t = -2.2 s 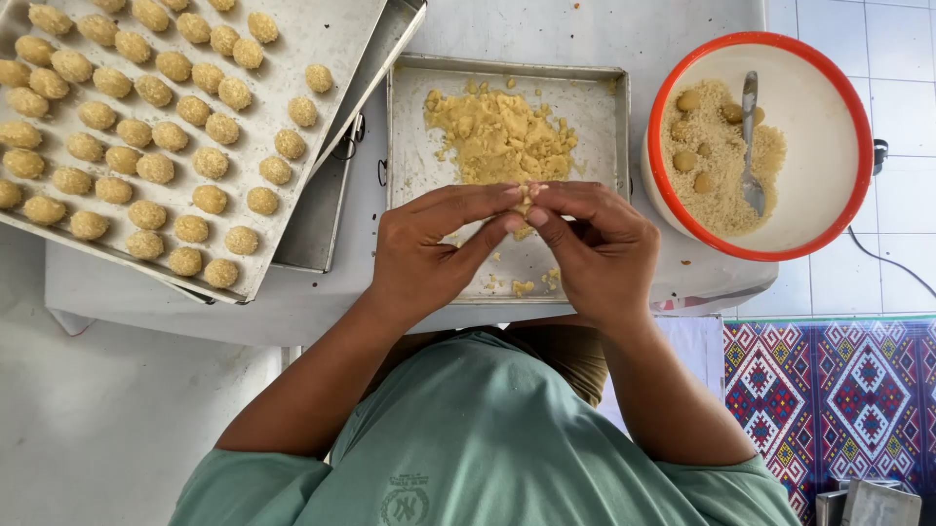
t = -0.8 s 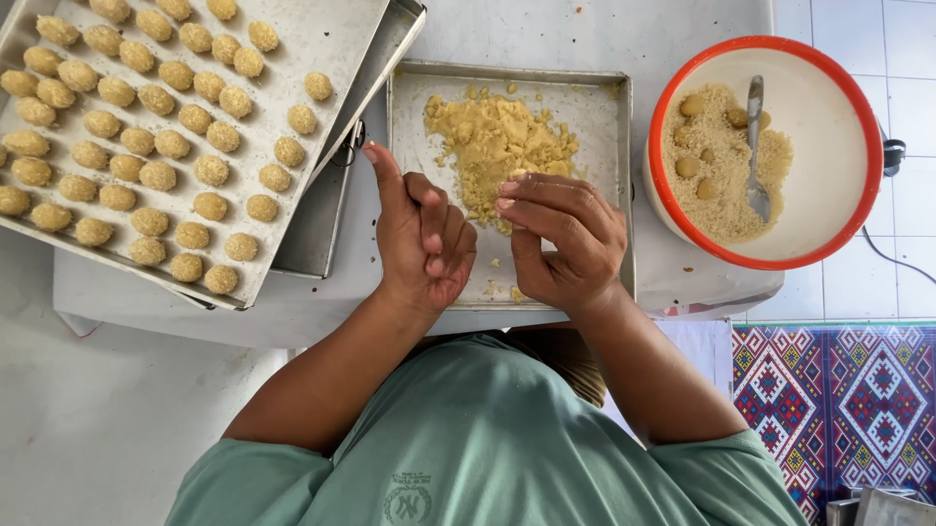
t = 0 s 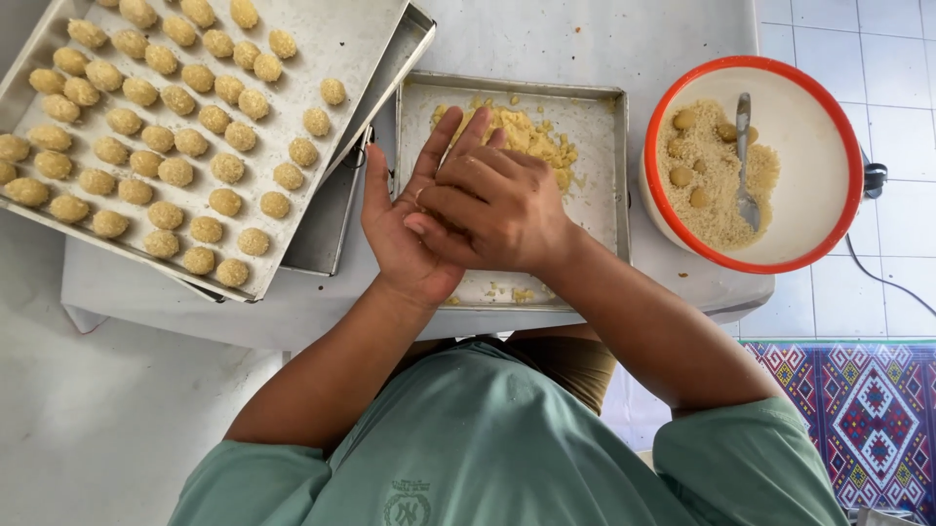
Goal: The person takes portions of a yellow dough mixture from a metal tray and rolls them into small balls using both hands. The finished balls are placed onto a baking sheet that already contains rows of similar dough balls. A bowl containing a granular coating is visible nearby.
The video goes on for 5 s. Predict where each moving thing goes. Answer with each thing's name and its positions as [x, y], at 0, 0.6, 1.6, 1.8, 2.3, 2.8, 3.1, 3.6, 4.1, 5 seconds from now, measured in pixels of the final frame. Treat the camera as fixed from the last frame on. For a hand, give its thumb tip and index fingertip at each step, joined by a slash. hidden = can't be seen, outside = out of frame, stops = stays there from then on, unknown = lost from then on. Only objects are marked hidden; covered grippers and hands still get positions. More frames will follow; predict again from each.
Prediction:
small yellow dough ball: hidden [552, 143] hidden hidden [548, 94] [548, 110] [548, 120] hidden hidden hidden
left hand: [373, 143]/[459, 108] [416, 150]/[465, 116] [508, 214]/[506, 199] [505, 216]/[502, 201] [509, 214]/[506, 199] [510, 215]/[507, 200] [506, 218]/[506, 201] [508, 219]/[506, 203] [507, 221]/[505, 205] [513, 216]/[514, 207]
right hand: [408, 212]/[425, 201] [564, 74]/[550, 112] [580, 70]/[559, 120] [595, 76]/[604, 129] [541, 94]/[530, 79] [549, 82]/[556, 145] [551, 117]/[538, 124] [560, 85]/[540, 131] [552, 102]/[524, 121] [535, 115]/[511, 105]

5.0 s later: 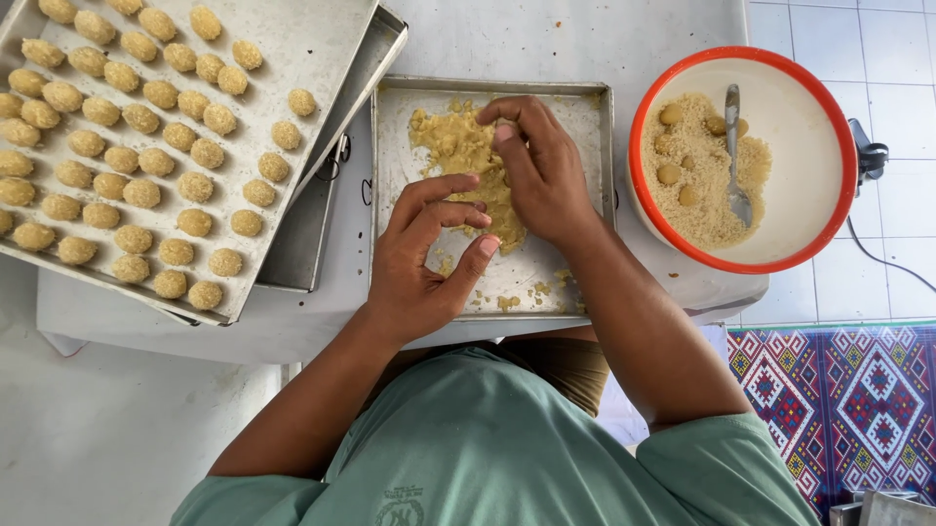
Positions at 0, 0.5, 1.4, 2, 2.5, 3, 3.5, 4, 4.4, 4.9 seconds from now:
small yellow dough ball: hidden [479, 147] [476, 145] [435, 194] [399, 237] [403, 254] [405, 268] hidden hidden hidden
left hand: [487, 232]/[488, 223] [488, 233]/[485, 222] [487, 233]/[482, 220] [341, 171]/[412, 166] [333, 171]/[409, 161] [331, 178]/[409, 169] [333, 179]/[414, 176] [349, 176]/[435, 184] [384, 172]/[465, 180] [348, 164]/[424, 163]
right hand: [510, 122]/[485, 112] [461, 149]/[473, 129] [462, 148]/[479, 129] [402, 241]/[397, 232] [404, 246]/[389, 232] [409, 253]/[398, 234] [408, 268]/[399, 249] [418, 282]/[399, 277] [444, 272]/[439, 262] [424, 262]/[403, 236]

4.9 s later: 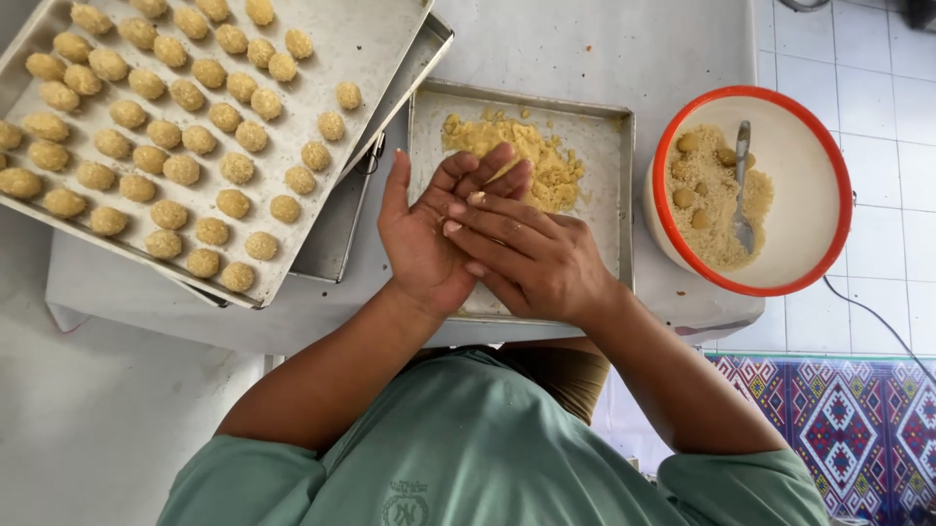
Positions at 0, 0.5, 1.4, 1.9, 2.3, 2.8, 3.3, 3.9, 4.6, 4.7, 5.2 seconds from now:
left hand: [393, 161]/[470, 167] [373, 166]/[445, 166] [379, 163]/[456, 158] [389, 164]/[477, 154] [362, 168]/[447, 143] [374, 165]/[467, 134] [390, 162]/[476, 139] [352, 161]/[440, 128] [352, 165]/[427, 133] [362, 167]/[441, 141] [356, 168]/[433, 138]
right hand: [469, 261]/[448, 234] [470, 290]/[443, 208] [475, 291]/[446, 225] [468, 293]/[444, 217] [469, 275]/[451, 205] [471, 285]/[450, 206] [463, 293]/[444, 212] [453, 319]/[426, 251] [466, 283]/[445, 208] [459, 297]/[437, 220] [458, 301]/[429, 235]

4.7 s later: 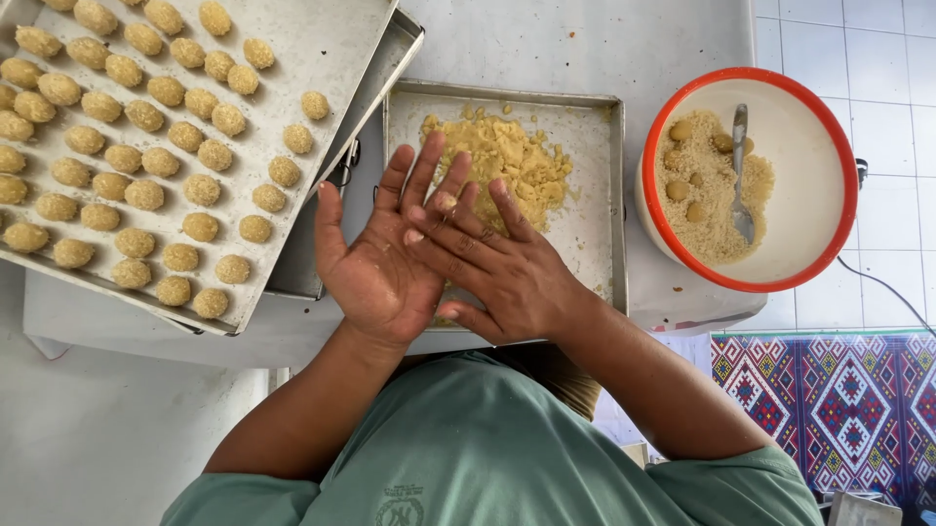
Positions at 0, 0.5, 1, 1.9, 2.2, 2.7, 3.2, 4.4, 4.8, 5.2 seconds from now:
left hand: [325, 186]/[407, 154] [319, 188]/[397, 152] [331, 190]/[406, 163] [326, 180]/[396, 146] [334, 182]/[417, 147] [322, 186]/[409, 153] [333, 181]/[423, 154] [325, 191]/[421, 151] [333, 195]/[432, 157] [387, 202]/[472, 175]
right hand: [439, 314]/[412, 234] [438, 318]/[405, 251] [440, 326]/[403, 268] [446, 302]/[420, 234] [436, 333]/[404, 268] [442, 319]/[413, 249] [446, 323]/[415, 245] [450, 341]/[414, 265] [456, 315]/[426, 233] [455, 317]/[421, 234]

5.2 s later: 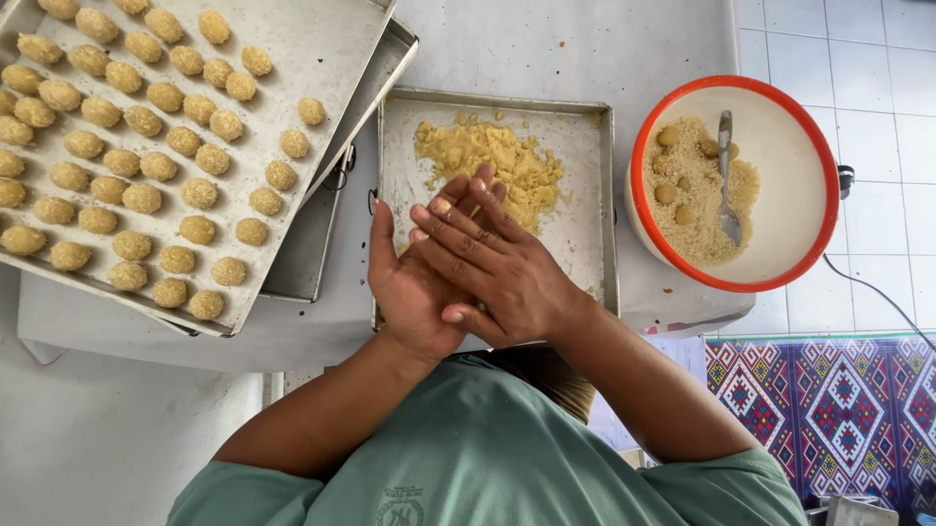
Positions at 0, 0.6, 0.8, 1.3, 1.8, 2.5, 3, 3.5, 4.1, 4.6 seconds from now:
left hand: [380, 204]/[463, 179] [369, 196]/[452, 170] [361, 196]/[450, 165] [389, 203]/[473, 177] [337, 193]/[434, 145] [370, 204]/[459, 167] [357, 205]/[449, 170] [347, 204]/[438, 162] [317, 189]/[403, 139] [315, 185]/[397, 138]
right hand: [447, 317]/[414, 236] [442, 339]/[406, 252] [451, 311]/[421, 227] [451, 319]/[418, 238] [445, 333]/[415, 246] [450, 304]/[422, 228] stops

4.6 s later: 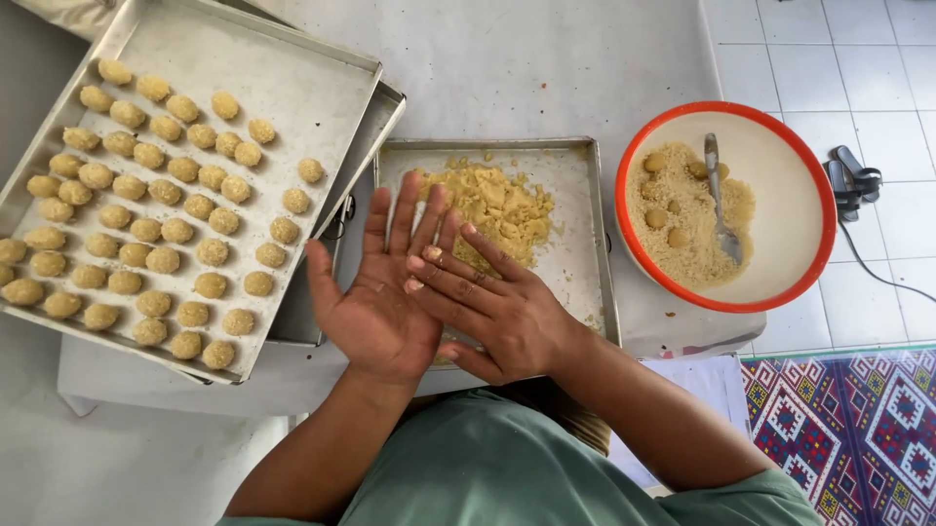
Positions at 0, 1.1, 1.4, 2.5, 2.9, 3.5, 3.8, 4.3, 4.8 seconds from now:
small yellow dough ball: hidden hidden hidden [743, 214] [735, 230] [724, 253] stops
left hand: [312, 242]/[384, 195] [341, 241]/[412, 207] [364, 234]/[439, 219] [353, 241]/[417, 237] [345, 246]/[408, 247] [339, 244]/[391, 242] stops
right hand: [440, 351]/[409, 285] [443, 337]/[410, 321] [450, 315]/[421, 307] [728, 223]/[739, 212] [711, 221]/[710, 205] [499, 247]/[519, 200] [506, 242]/[527, 201] [493, 217]/[516, 184] [497, 216]/[525, 195]

